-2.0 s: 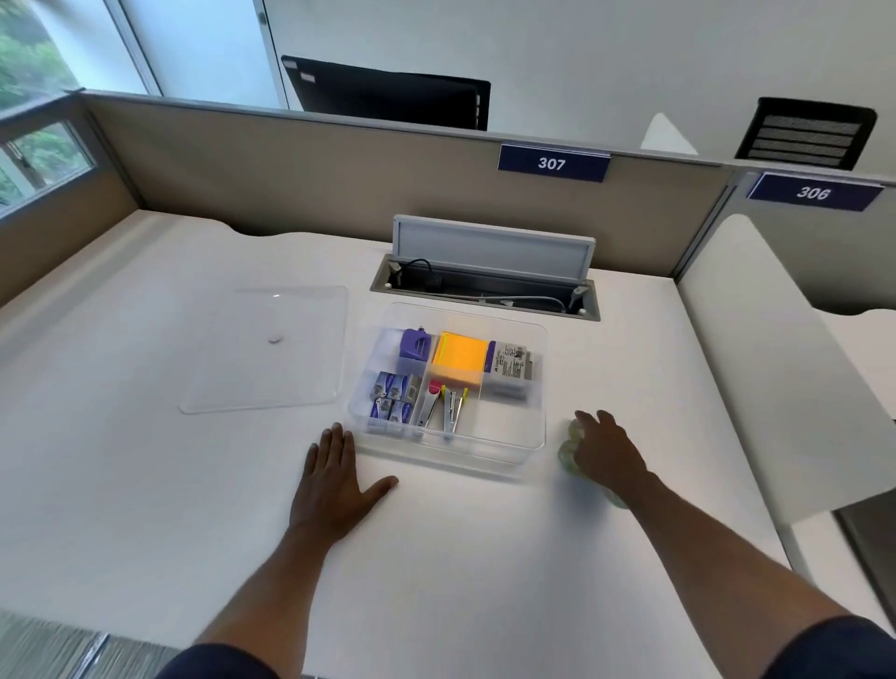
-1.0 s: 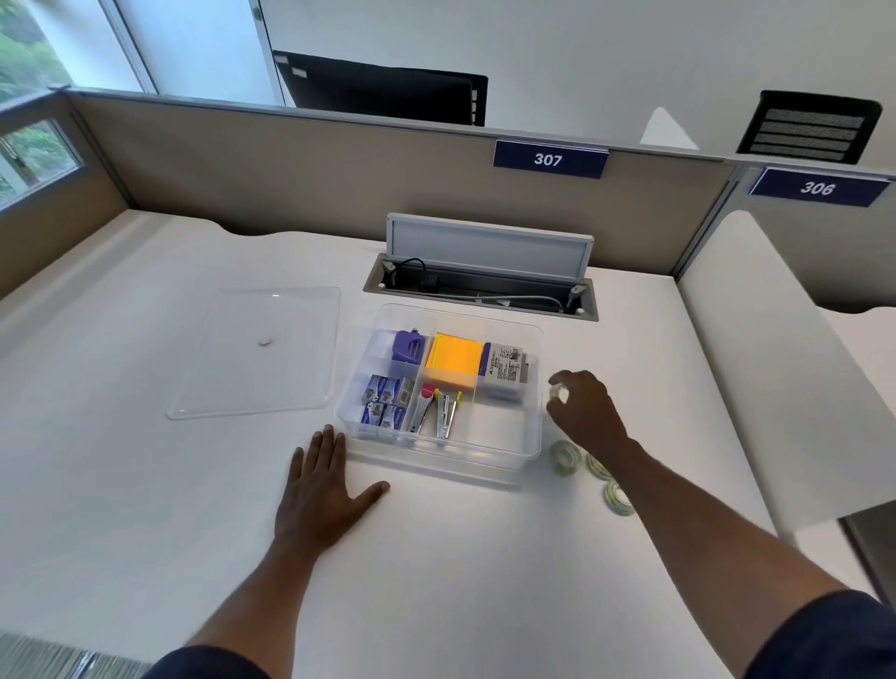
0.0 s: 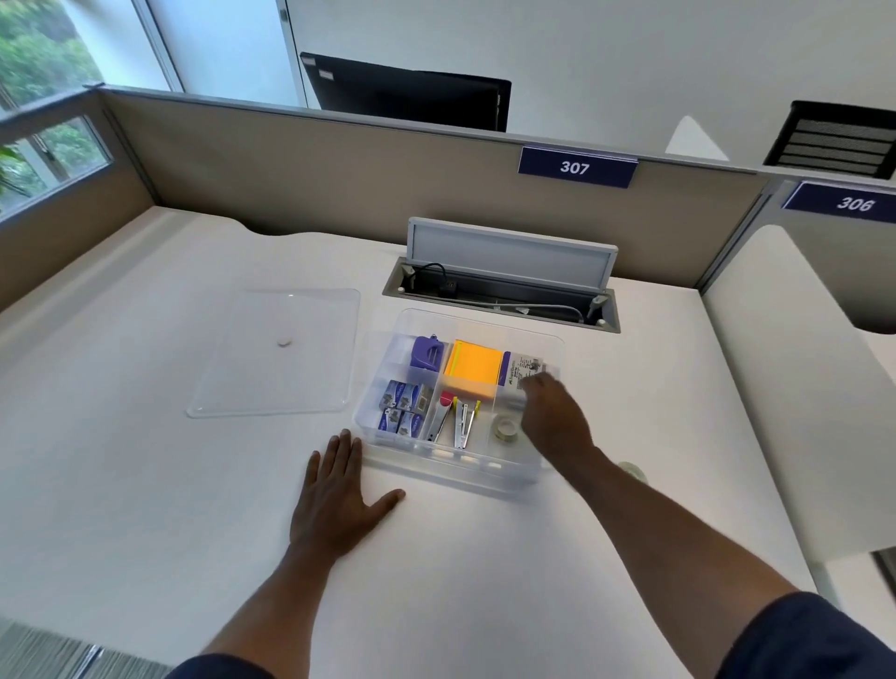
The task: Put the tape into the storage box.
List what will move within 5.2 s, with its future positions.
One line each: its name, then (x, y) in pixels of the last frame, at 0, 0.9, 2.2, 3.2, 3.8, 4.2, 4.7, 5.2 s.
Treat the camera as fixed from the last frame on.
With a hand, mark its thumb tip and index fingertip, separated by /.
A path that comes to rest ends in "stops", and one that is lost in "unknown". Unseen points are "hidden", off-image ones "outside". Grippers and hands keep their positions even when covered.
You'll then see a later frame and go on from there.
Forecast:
small clear tape roll: (619, 483) (619, 483) (619, 483) (525, 395) (526, 415) (527, 427) stops
small clear tape roll: (631, 473) (631, 473) (631, 473) (631, 473) (631, 473) (631, 473) (567, 442) (512, 415)
right hand: (538, 403)/(526, 386) (589, 462)/(578, 446) (613, 410)/(611, 400) (528, 413)/(519, 391) (528, 422)/(514, 404) (596, 448)/(619, 444) (613, 482)/(614, 475) (547, 436)/(533, 414)

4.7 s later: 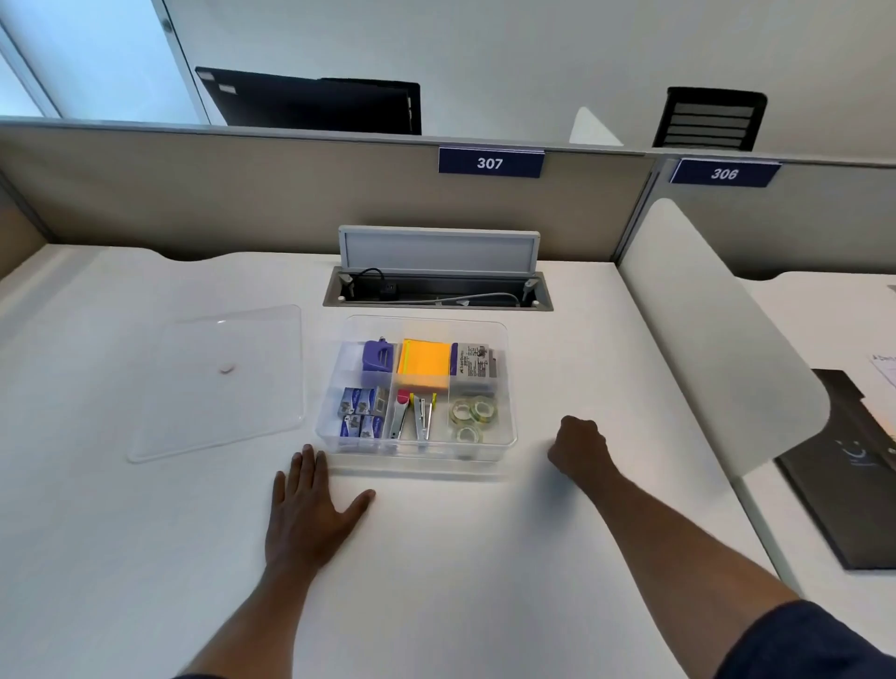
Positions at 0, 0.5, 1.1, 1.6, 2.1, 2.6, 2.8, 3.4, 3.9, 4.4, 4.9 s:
small clear tape roll: (543, 436) (492, 400) (476, 414) (466, 411) (457, 407) hidden hidden hidden hidden hidden hidden
right hand: (565, 444)/(565, 438) (502, 413)/(486, 396) (484, 425)/(470, 411) (479, 413)/(469, 409) (475, 421)/(461, 411) (480, 413)/(475, 397) (478, 409)/(474, 393) (481, 404)/(478, 396) (471, 416)/(475, 393) (457, 410)/(465, 393) (458, 407)/(470, 394)

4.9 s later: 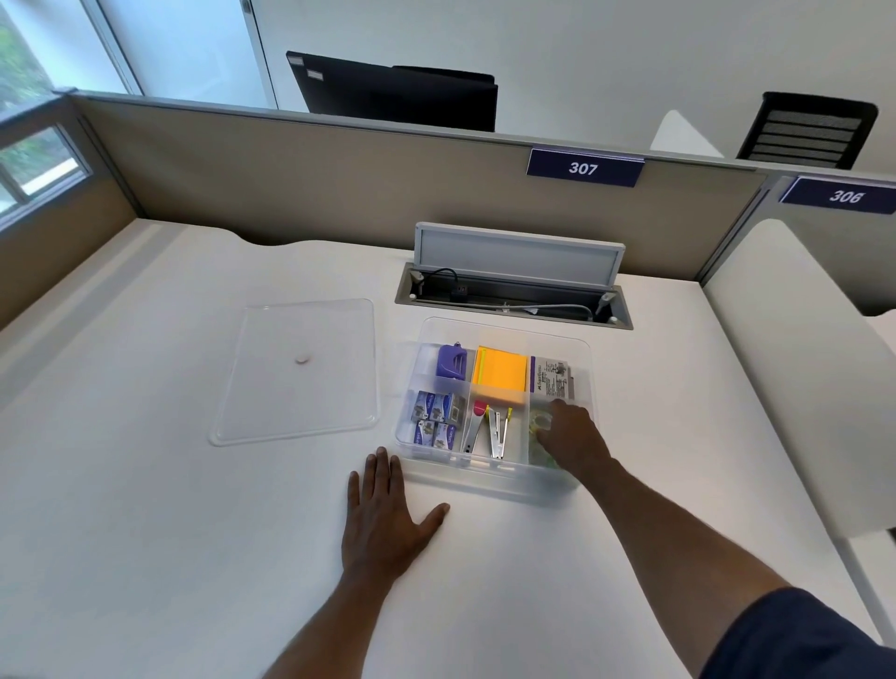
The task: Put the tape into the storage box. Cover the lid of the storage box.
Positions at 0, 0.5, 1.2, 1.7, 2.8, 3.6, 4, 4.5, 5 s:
left hand: (442, 503)/(390, 455) (442, 502)/(390, 456) (442, 503)/(389, 455) (441, 503)/(389, 453) (442, 503)/(390, 456) (416, 480)/(384, 451) (348, 432)/(320, 413) (271, 399)/(228, 392) (235, 399)/(221, 407)
right hand: (538, 427)/(550, 414) (540, 420)/(559, 412) (552, 457)/(555, 441) (538, 439)/(548, 427) (556, 444)/(557, 439) (483, 378)/(492, 371) (396, 361)/(405, 352) (360, 375)/(369, 378) (365, 376)/(369, 377)

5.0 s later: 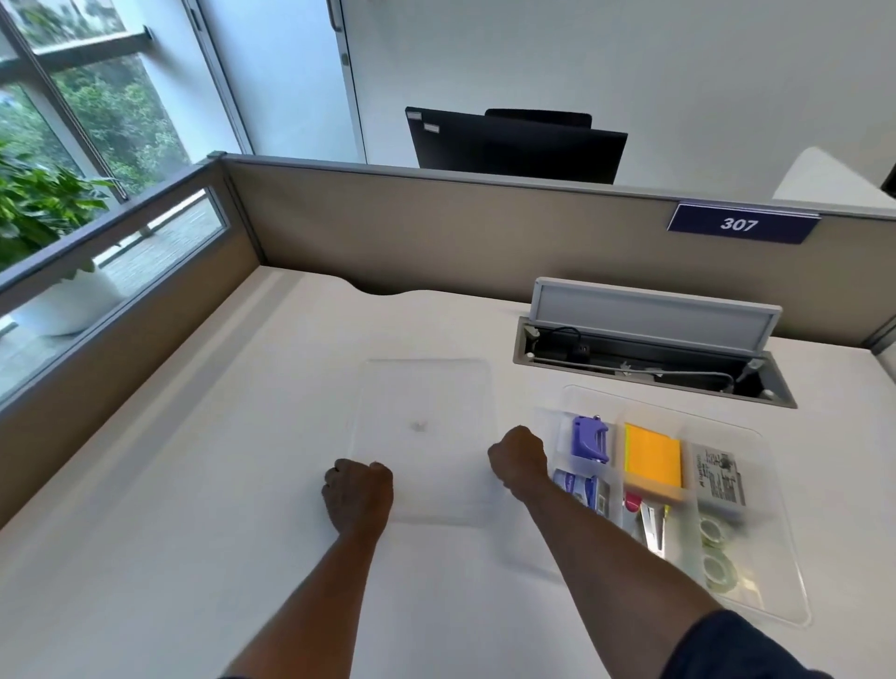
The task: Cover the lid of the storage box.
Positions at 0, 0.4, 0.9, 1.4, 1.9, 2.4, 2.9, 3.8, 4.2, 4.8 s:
clear plastic lid: (420, 434) (460, 364) (606, 285) (678, 347) (664, 422) (671, 484) (666, 484) stops
left hand: (368, 472)/(352, 478) (405, 421)/(393, 439) (522, 361)/(513, 356) (586, 373)/(602, 368) (566, 416)/(528, 414) (555, 471)/(559, 465) (552, 473)/(544, 445) (545, 489)/(541, 461) (553, 460)/(556, 465) (559, 438)/(556, 443)
right hand: (500, 454)/(501, 454) (554, 398)/(543, 404) (674, 380)/(664, 375) (830, 330)/(752, 340) (780, 452)/(762, 439) (791, 513)/(783, 522) (792, 513)/(781, 513) (786, 523)/(775, 514) (793, 522)/(804, 541) (771, 473)/(773, 459)

